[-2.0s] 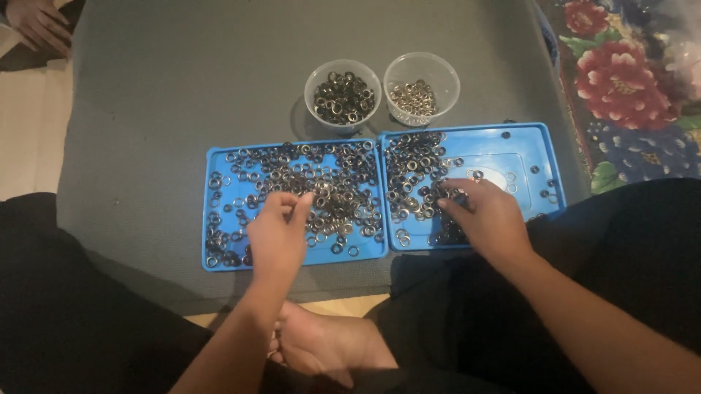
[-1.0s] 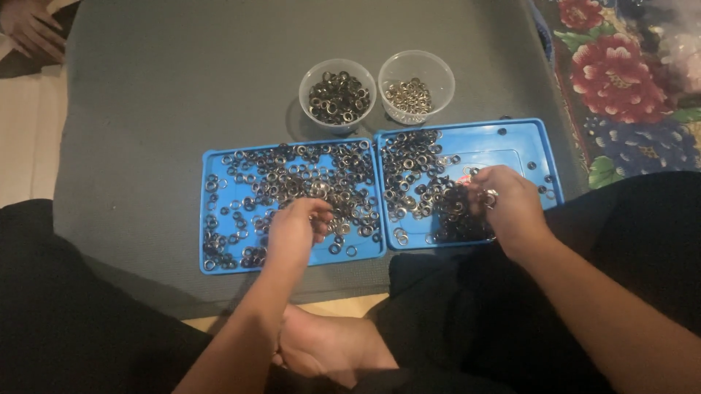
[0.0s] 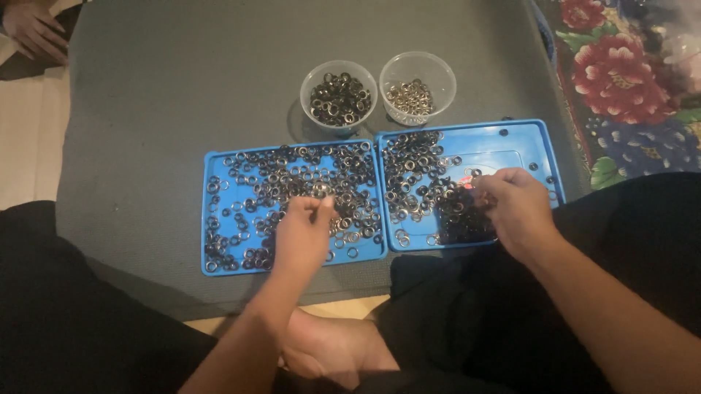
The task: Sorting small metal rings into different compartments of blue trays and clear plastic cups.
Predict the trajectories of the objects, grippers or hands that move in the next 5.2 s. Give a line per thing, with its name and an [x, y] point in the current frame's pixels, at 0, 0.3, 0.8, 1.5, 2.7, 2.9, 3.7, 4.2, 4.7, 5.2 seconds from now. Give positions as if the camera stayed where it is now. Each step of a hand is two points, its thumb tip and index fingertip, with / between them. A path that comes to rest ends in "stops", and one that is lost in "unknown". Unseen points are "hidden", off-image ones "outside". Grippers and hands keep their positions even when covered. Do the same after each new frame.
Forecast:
handful of metal rings: [313, 214] hidden hidden hidden [307, 216] [293, 215] [267, 211] [276, 212] [285, 213] [268, 215]
handful of metal rings: [485, 199] [479, 201] [469, 203] [454, 206] [467, 203] [477, 199] [482, 197] [477, 204] hidden hidden
left hand: [329, 197]/[326, 209] [312, 204]/[328, 204] [323, 193]/[304, 183] [341, 214]/[335, 221] [328, 209]/[313, 214] [314, 203]/[298, 210] [284, 198]/[278, 199] [265, 210]/[282, 207] [295, 211]/[297, 209] [281, 202]/[281, 206]
right hand: [479, 184]/[485, 177] [477, 178]/[475, 187] [432, 180]/[438, 159] [445, 211]/[444, 198] [447, 200]/[451, 194] [460, 194]/[458, 195] [459, 199]/[460, 187] [474, 193]/[463, 201] [469, 188]/[465, 211] [460, 189]/[457, 198]

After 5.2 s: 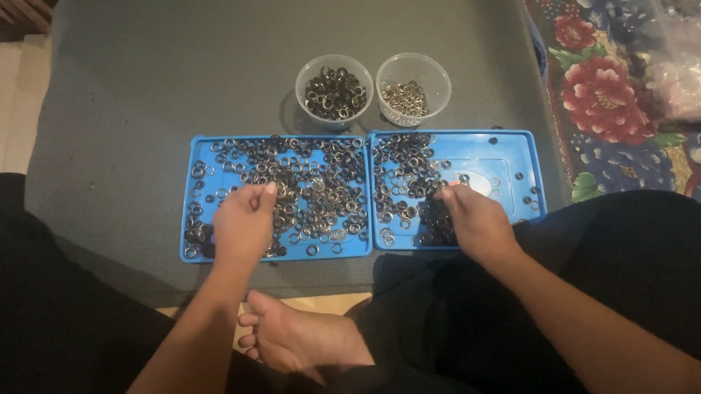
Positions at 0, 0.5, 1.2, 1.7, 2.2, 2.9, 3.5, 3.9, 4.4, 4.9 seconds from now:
handful of metal rings: [255, 202] [250, 202] hidden hidden [292, 172] [275, 193] [285, 180] [290, 172] [293, 176] [295, 179]
handful of metal rings: hidden hidden hidden [463, 210] hidden hidden hidden [467, 192] [449, 202] [447, 205]
left hand: [270, 191]/[269, 195] [260, 187]/[258, 193] [285, 182]/[286, 184] [282, 183]/[283, 179] [303, 176]/[295, 174] [279, 175]/[277, 172] [295, 156]/[299, 172] [299, 181]/[297, 177] [290, 181]/[294, 182] [305, 183]/[299, 186]
right hand: [447, 189]/[443, 198] [441, 207]/[442, 203] [460, 189]/[447, 196] [453, 188]/[443, 195] [446, 192]/[449, 203] [446, 190]/[450, 192] [455, 173]/[453, 203] [444, 185]/[447, 198] [435, 212]/[440, 199] [435, 209]/[438, 202]

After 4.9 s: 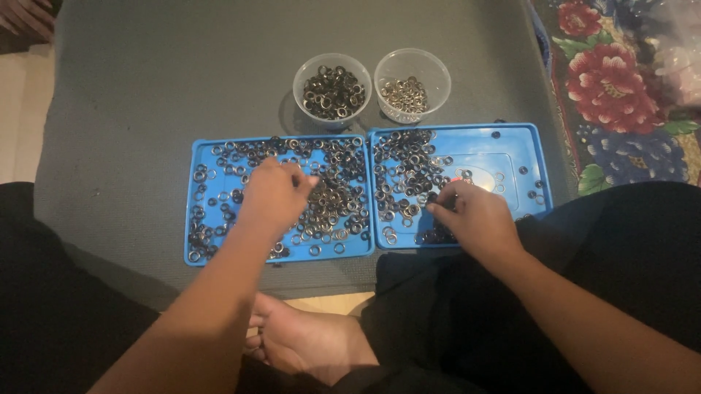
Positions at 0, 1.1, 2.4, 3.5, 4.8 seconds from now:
pile of dark metal rings: [322, 196] [322, 196] [322, 196] [254, 187] [305, 200]
handful of metal rings: [297, 180] [317, 179] hidden hidden hidden
handful of metal rings: [451, 202] [448, 199] [423, 161] hidden hidden
left hand: [306, 183]/[301, 186] [322, 190]/[326, 187] [272, 72]/[260, 56] [325, 238]/[313, 204] [298, 171]/[277, 136]
right hand: [439, 207]/[442, 199] [445, 212]/[437, 201] [409, 171]/[407, 169] [363, 74]/[353, 80] [427, 187]/[462, 165]

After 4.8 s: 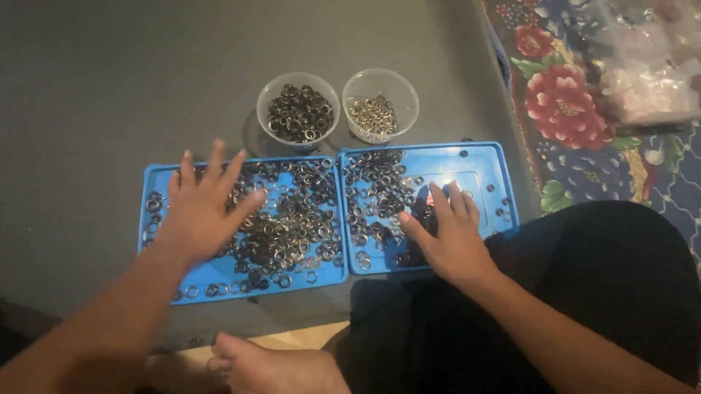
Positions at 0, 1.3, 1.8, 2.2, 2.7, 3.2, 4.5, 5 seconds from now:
pile of dark metal rings: [274, 228] [274, 223] [279, 227] [293, 218] [300, 212] [276, 208] stops
left hand: [266, 195]/[243, 157] [217, 225]/[179, 203] [228, 222]/[190, 196] [335, 251]/[285, 175] [305, 220]/[293, 181] [271, 234]/[257, 213] [272, 231]/[264, 223] [285, 213]/[271, 199]
right hand: [402, 211]/[434, 186] [405, 207]/[431, 186] [406, 207]/[430, 187] [406, 207]/[429, 186] [411, 205]/[428, 189] [417, 223]/[416, 201] [426, 205]/[425, 193] [377, 218]/[373, 208]

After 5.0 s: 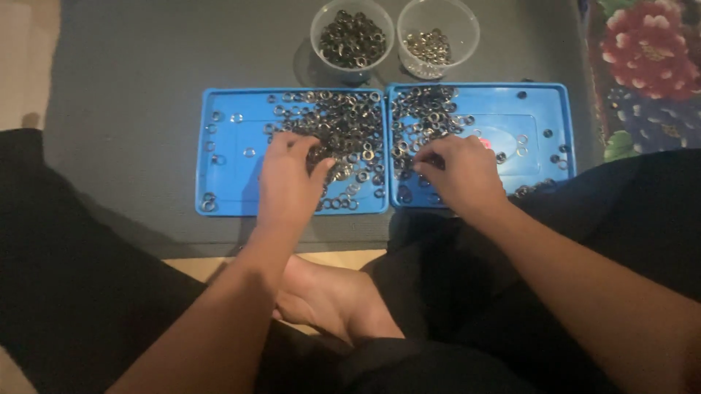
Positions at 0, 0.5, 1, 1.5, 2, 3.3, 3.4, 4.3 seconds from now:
left hand: [329, 160]/[315, 145] [308, 154]/[294, 146] [319, 166]/[309, 156] [295, 144]/[287, 144] [291, 140]/[287, 127] [295, 133]/[289, 132] [297, 134]/[288, 132] [322, 163]/[312, 152]
right hand: [423, 170]/[420, 160] [449, 158]/[454, 142] [470, 150]/[466, 147] [446, 176]/[453, 162] [451, 158]/[457, 152] [454, 159]/[460, 152] stops

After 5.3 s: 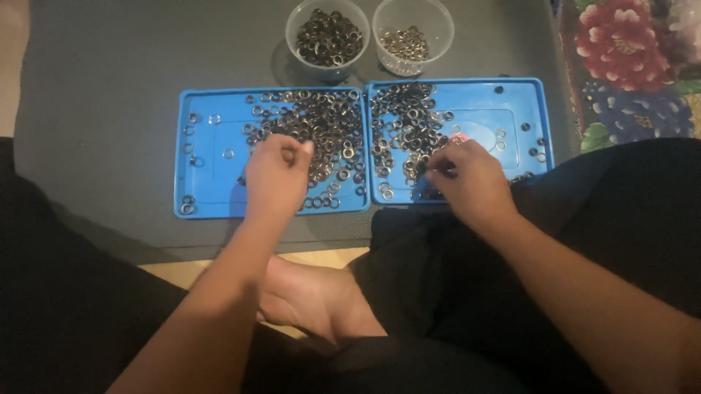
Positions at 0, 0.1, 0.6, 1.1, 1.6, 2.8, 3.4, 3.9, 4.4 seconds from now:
left hand: [305, 146]/[297, 150] [291, 145]/[287, 149] [301, 160]/[309, 154] [276, 148]/[262, 143] [269, 139]/[269, 146] [269, 159]/[267, 151] [278, 151]/[275, 158] [295, 173]/[281, 168] [279, 165]/[266, 165]
right hand: [436, 176]/[433, 164] [438, 168]/[436, 159] [416, 157]/[414, 147] [449, 139]/[451, 138] [414, 161]/[426, 149] [461, 145]/[453, 140] [455, 142]/[452, 143] [469, 139]/[473, 152] [472, 135]/[476, 149]

